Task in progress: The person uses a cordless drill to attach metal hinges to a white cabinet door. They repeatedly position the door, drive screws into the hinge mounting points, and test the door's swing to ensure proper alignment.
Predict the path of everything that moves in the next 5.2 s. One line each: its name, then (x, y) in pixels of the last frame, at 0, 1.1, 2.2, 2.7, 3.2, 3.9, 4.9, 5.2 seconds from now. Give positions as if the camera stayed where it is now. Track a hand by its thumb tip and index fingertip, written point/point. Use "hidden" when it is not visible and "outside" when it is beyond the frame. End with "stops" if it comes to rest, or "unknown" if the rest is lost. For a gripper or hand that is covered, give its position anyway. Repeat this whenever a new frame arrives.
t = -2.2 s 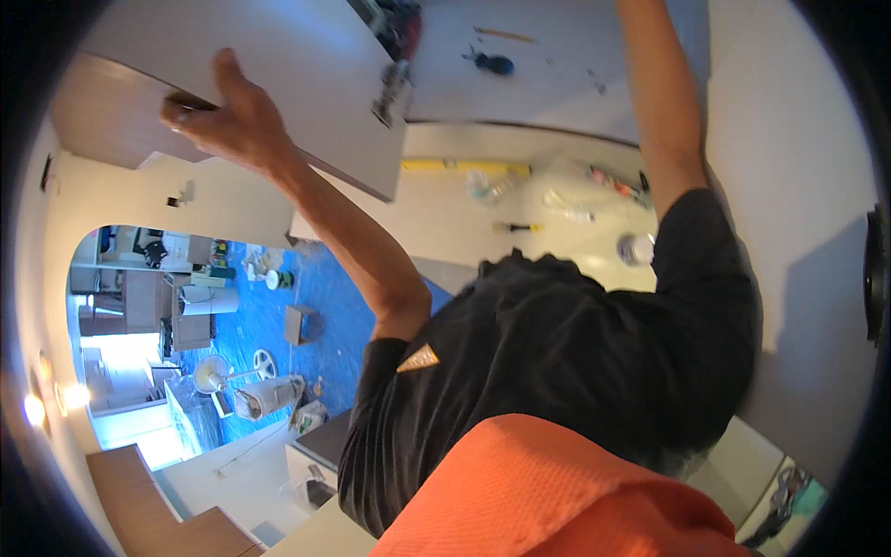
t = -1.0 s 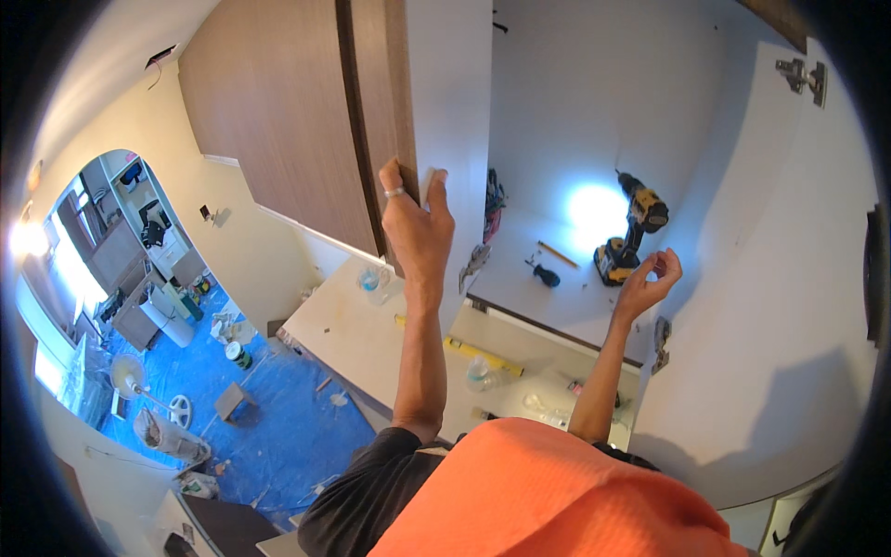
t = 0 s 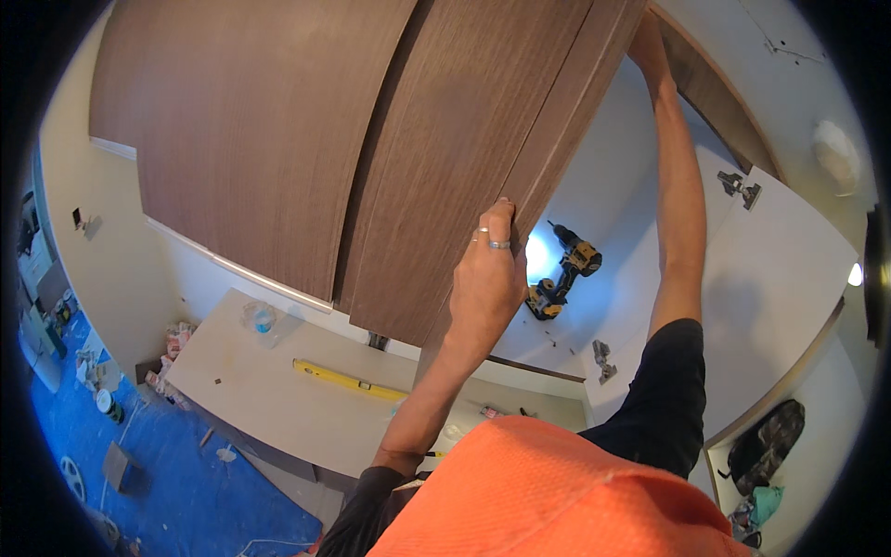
white cabinet door with wood-grain front: (508, 167) (507, 160) (495, 213) (437, 359) (509, 292) (516, 296) (520, 294) (529, 292)
left hand: (517, 251)/(507, 210) (490, 284)/(485, 222) (485, 238)/(458, 218) (432, 273)/(410, 235) (427, 370)/(431, 356) (429, 354)/(431, 342) (435, 352)/(430, 346) (438, 352)/(437, 346)
right hand: (615, 15)/(614, 10) (602, 19)/(599, 15) outside unknown

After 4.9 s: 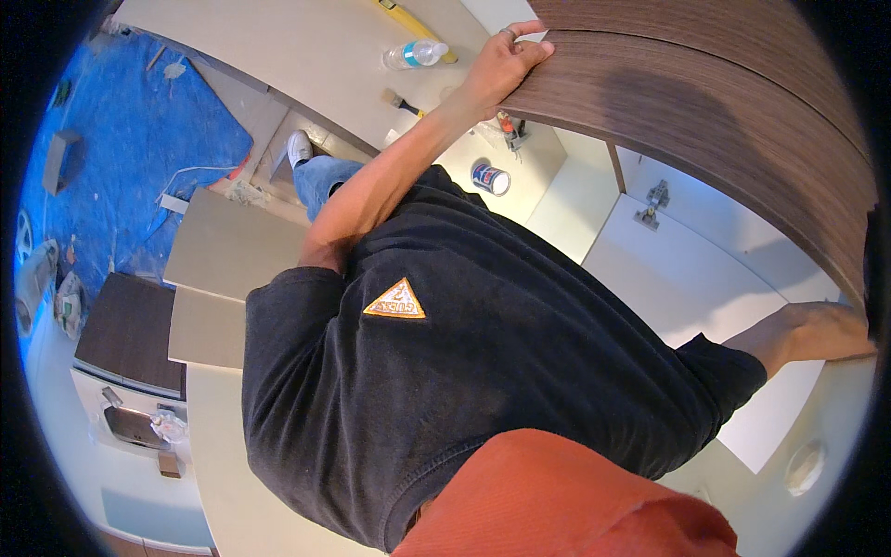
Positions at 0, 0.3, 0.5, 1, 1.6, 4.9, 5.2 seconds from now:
white cabinet door with wood-grain front: (703, 118) (705, 124) (704, 126) (718, 120) (756, 94) hidden hidden
left hand: (555, 50)/(542, 30) (554, 51)/(546, 34) (551, 50)/(543, 35) (556, 56)/(548, 41) (512, 41)/(510, 30) unknown

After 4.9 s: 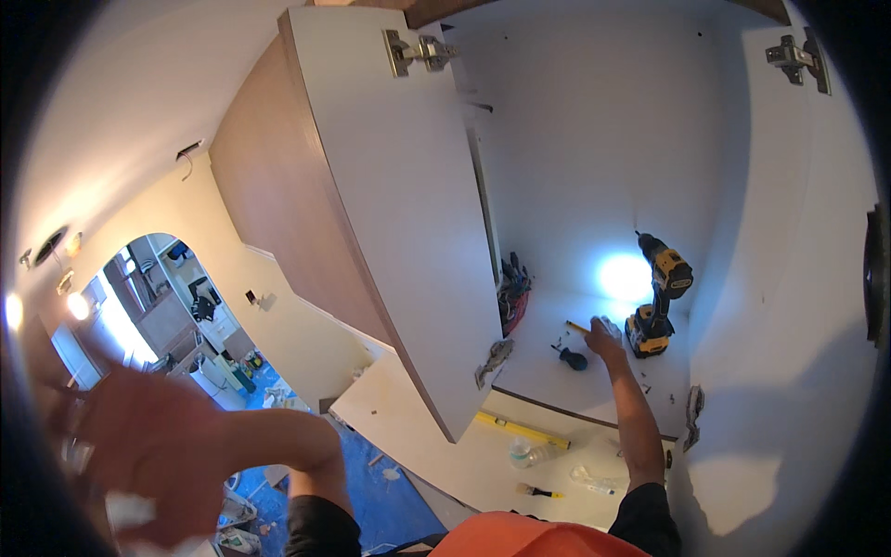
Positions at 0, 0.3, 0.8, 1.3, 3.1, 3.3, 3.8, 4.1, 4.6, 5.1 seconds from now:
yellow and black cordless drill: (659, 298) (659, 298) (659, 298) (659, 298) (658, 298) (659, 296) (657, 212) (602, 136) (581, 118) (580, 118)
yellow pencil: (578, 329) (578, 328) (555, 23) (481, 10) (618, 372) stops
right hand: (590, 334)/(592, 324) (589, 325)/(591, 321) (542, 37)/(529, 40) (463, 14)/(456, 24) (641, 287)/(654, 287) (649, 279)/(659, 279) (650, 199)/(644, 194) (571, 112)/(565, 110) (543, 95)/(540, 94) (540, 94)/(538, 93)

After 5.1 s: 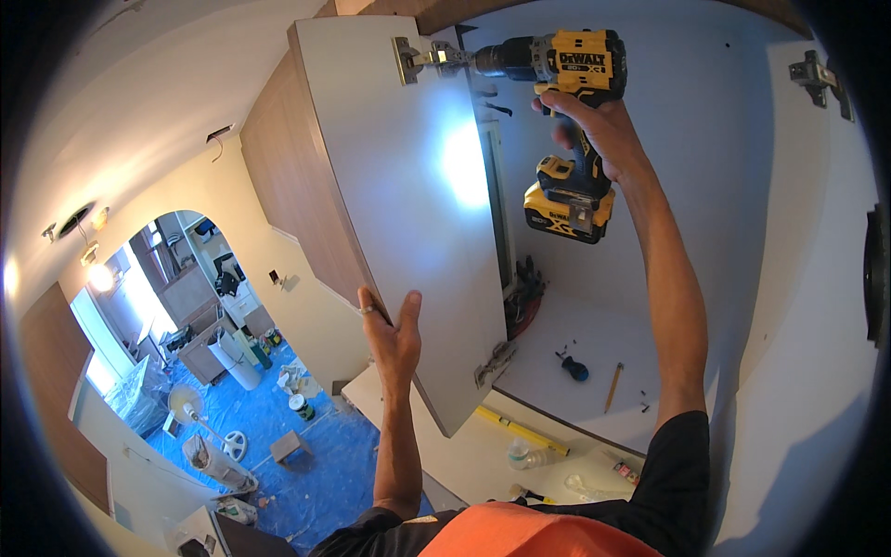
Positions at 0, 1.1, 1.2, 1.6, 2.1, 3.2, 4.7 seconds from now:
yellow and black cordless drill: (579, 128) (574, 130) (574, 129) (577, 131) (573, 130) (613, 181) (646, 309)
right hand: (544, 102)/(546, 99) (545, 101)/(544, 103) (546, 100)/(545, 103) (544, 94)/(542, 103) (543, 99)/(544, 102) (602, 144)/(598, 139) (646, 231)/(653, 216)

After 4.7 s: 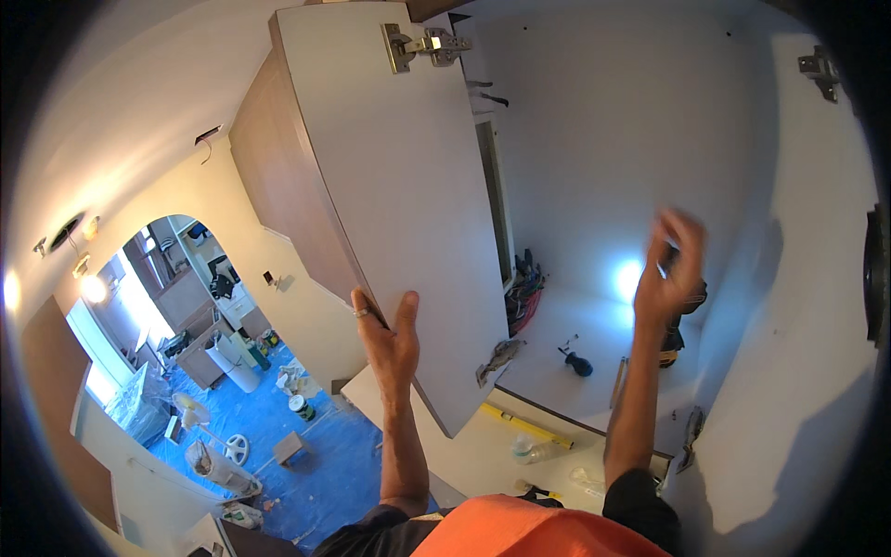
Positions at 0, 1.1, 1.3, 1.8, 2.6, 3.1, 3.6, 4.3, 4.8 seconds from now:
white cabinet door with wood-grain front: (401, 209) (411, 210) (411, 211) (412, 210) (405, 211) (402, 213) (404, 215) (413, 256) (425, 314)
left hand: (408, 294)/(385, 288) (411, 293)/(386, 290) (411, 290)/(385, 289) (410, 293)/(385, 291) (404, 290)/(381, 289) (403, 288)/(379, 286) (403, 290)/(379, 288) (401, 284)/(366, 275) (410, 283)/(358, 269)
right hand: (655, 227)/(662, 211) outside outside outside outside outside (396, 6)/(393, 2) unknown

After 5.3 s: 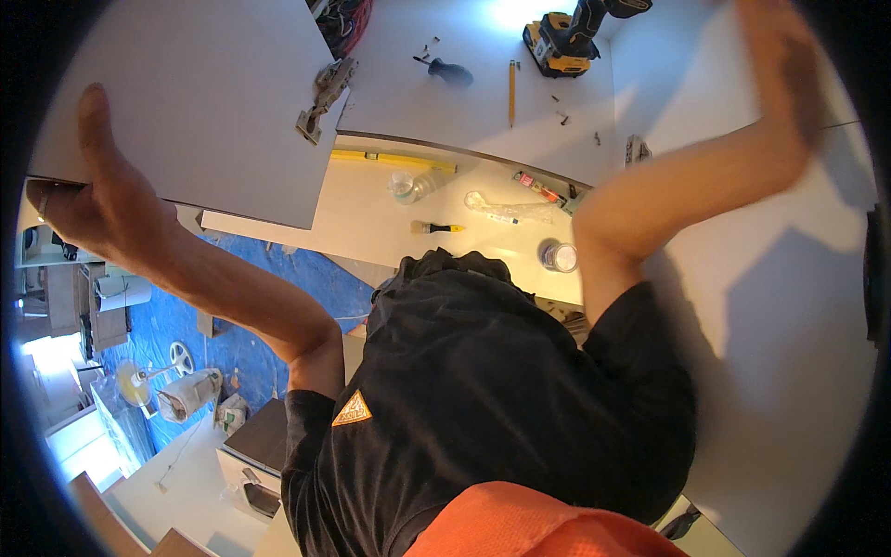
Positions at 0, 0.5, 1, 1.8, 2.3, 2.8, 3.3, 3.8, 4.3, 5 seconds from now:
white cabinet door with wood-grain front: (202, 97) (211, 109) (206, 123) (183, 100) (195, 115) (195, 118) (194, 105) (187, 108) (183, 105) (164, 97)
yellow and black cordless drill: (579, 28) (579, 28) (579, 28) (579, 28) (569, 24) (527, 7) stops
small dark screw: (561, 114) (561, 114) (561, 114) (561, 114) (561, 114) (569, 123) (537, 29) outside outside outside
right hand: outside (583, 107)/(579, 98) (565, 108)/(569, 106) (574, 56)/(613, 46) (575, 20)/(583, 10) (575, 115)/(584, 116) outside outside outside outside

